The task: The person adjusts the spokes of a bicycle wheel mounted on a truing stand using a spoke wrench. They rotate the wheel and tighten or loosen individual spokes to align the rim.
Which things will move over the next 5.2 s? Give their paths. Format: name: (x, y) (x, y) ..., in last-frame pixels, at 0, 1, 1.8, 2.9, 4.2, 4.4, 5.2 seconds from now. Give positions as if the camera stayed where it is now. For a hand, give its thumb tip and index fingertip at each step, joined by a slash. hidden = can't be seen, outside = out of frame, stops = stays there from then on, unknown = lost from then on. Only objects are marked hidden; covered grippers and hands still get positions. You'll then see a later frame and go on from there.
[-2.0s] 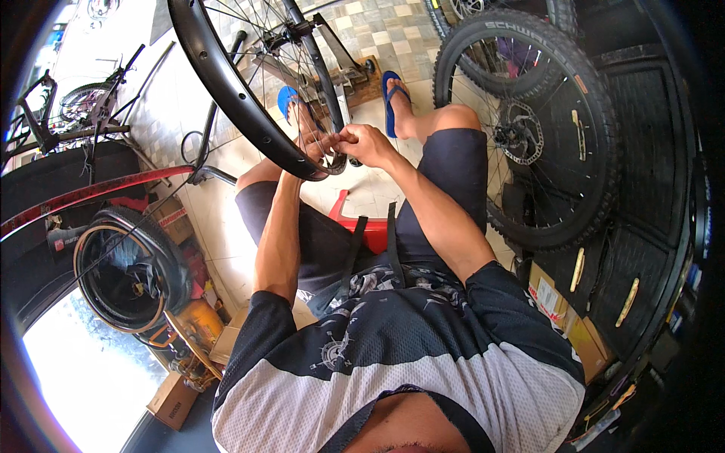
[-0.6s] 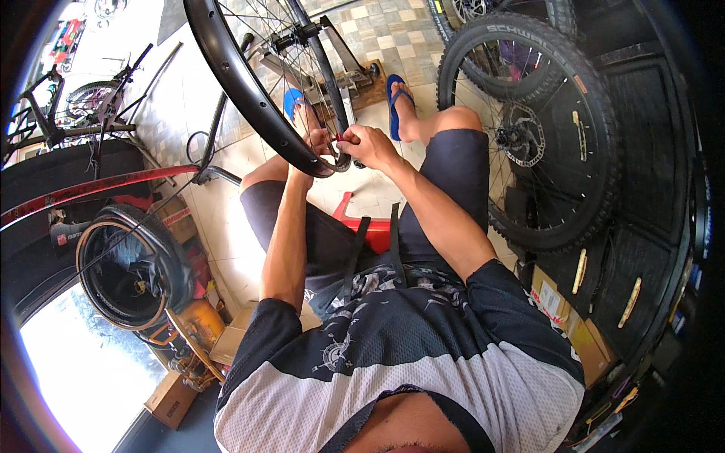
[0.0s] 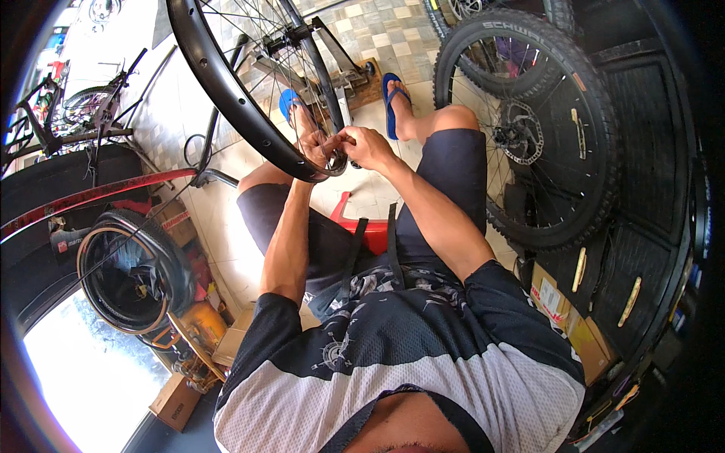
black spoked bicycle wheel without tire: (266, 71) (270, 71) (266, 72) (270, 70) (272, 73) (276, 75) (300, 83)
small red spoke wrench: (338, 139) (339, 139) (336, 142) (341, 136) (349, 121) (352, 123) (365, 121)
left hand: (339, 134)/(332, 148) (312, 134)/(317, 140) (333, 140)/(331, 150) (331, 134)/(331, 136) (307, 120)/(321, 121) (326, 120)/(333, 119) (337, 119)/(331, 116)
right hand: (341, 145)/(342, 139) (338, 144)/(344, 144) (337, 151)/(340, 147) (341, 141)/(349, 139) (352, 124)/(356, 124) (355, 125)/(360, 124) (367, 122)/(373, 121)

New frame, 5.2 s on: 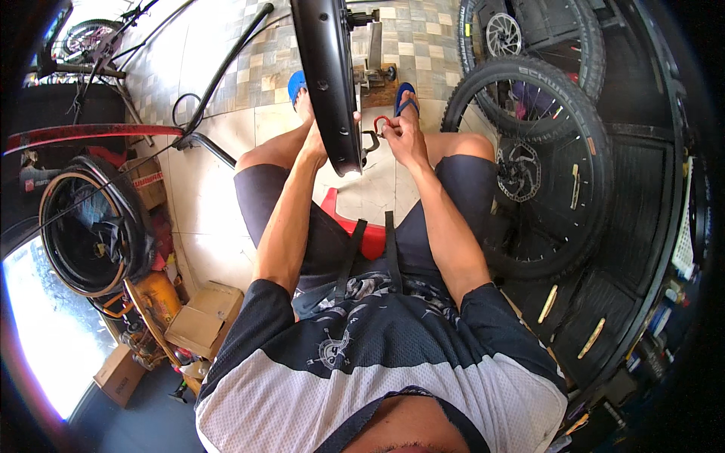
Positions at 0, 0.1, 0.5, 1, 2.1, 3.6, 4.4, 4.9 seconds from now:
black spoked bicycle wheel without tire: (331, 68) (339, 71) (373, 69) (363, 69) (357, 71) (308, 52) stops
small red spoke wrench: (382, 125) (381, 127) hidden hidden hidden (368, 125) (362, 127) (356, 135)
left hand: (360, 116)/(351, 110) (359, 114)/(352, 108) (357, 113)/(352, 107) (349, 108)/(342, 106) (326, 94)/(334, 107) (320, 114)/(323, 121) (340, 119)/(338, 117) (339, 120)/(341, 119)
right hand: (384, 126)/(389, 126) (384, 128)/(388, 128) (385, 132)/(388, 133) (383, 133)/(389, 133) (381, 136)/(386, 136) (371, 127)/(376, 128) (363, 132)/(368, 133) (351, 142)/(361, 142)

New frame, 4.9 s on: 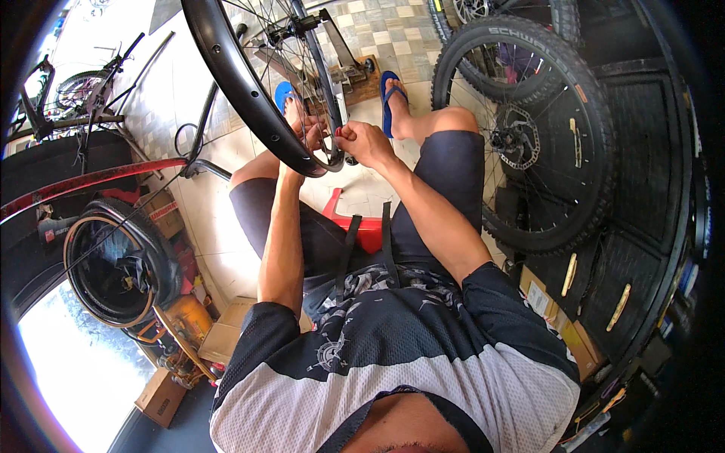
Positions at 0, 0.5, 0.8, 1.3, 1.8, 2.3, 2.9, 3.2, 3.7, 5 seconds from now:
left hand: (317, 123)/(319, 121) (320, 125)/(330, 126) (324, 129)/(334, 132) (326, 131)/(331, 139) (333, 126)/(333, 138) (316, 121)/(316, 128) (334, 130)/(332, 130) (334, 130)/(332, 131) (334, 133)/(327, 142) (336, 132)/(333, 141)
right hand: (334, 141)/(346, 139) (326, 145)/(337, 141) (328, 146)/(335, 139) (332, 146)/(339, 140) (341, 143)/(340, 140) (345, 132)/(351, 130) (337, 142)/(345, 139) (339, 138)/(345, 135) (336, 146)/(339, 142) (336, 144)/(341, 141)

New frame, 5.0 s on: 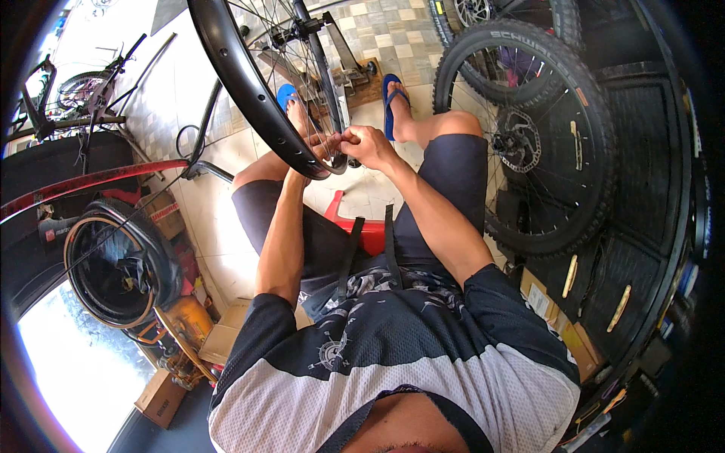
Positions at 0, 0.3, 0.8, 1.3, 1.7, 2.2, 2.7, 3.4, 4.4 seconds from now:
left hand: (338, 135)/(336, 144) (343, 135)/(334, 144) (328, 132)/(327, 136) (337, 137)/(333, 146) (341, 133)/(333, 142) (325, 126)/(326, 129) (334, 132)/(333, 143) (314, 122)/(316, 138) (341, 133)/(329, 146)
right hand: (339, 146)/(344, 143) (343, 147)/(342, 144) (347, 134)/(351, 134) (340, 150)/(344, 145) (342, 148)/(342, 143) (350, 132)/(354, 134) (340, 146)/(345, 144) (343, 136)/(342, 134) (344, 145)/(344, 141)

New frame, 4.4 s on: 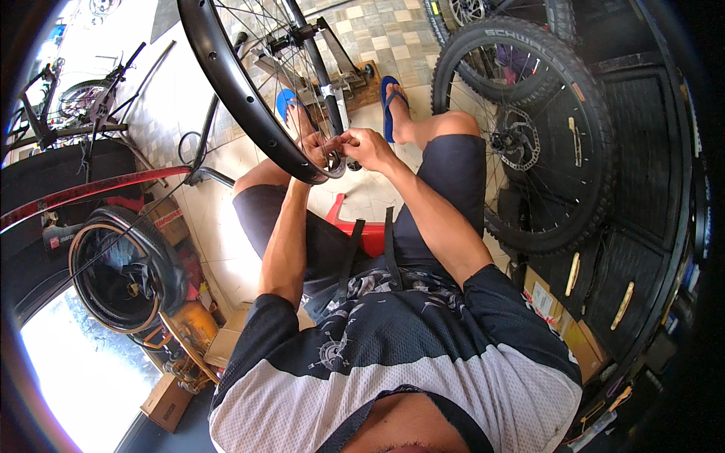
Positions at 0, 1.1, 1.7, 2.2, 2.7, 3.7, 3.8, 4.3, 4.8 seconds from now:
left hand: (339, 136)/(328, 150) (334, 136)/(332, 150) (321, 128)/(321, 146) (332, 135)/(330, 140) (331, 133)/(331, 133) (318, 133)/(320, 148) (321, 133)/(324, 141) (331, 133)/(333, 139) (338, 134)/(332, 144)

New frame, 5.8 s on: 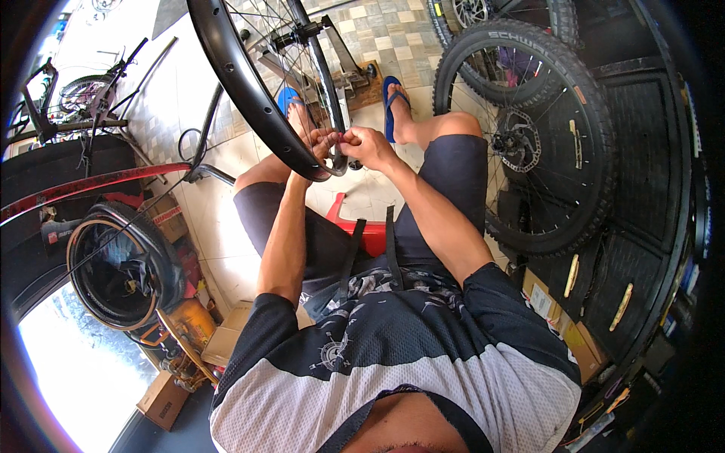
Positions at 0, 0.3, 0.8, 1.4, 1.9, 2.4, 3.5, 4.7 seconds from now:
left hand: (335, 132)/(338, 135) (336, 136)/(333, 146) (318, 125)/(320, 141) (335, 131)/(336, 139) (340, 135)/(333, 146) (324, 132)/(322, 139) (336, 130)/(331, 147) (338, 132)/(333, 148)

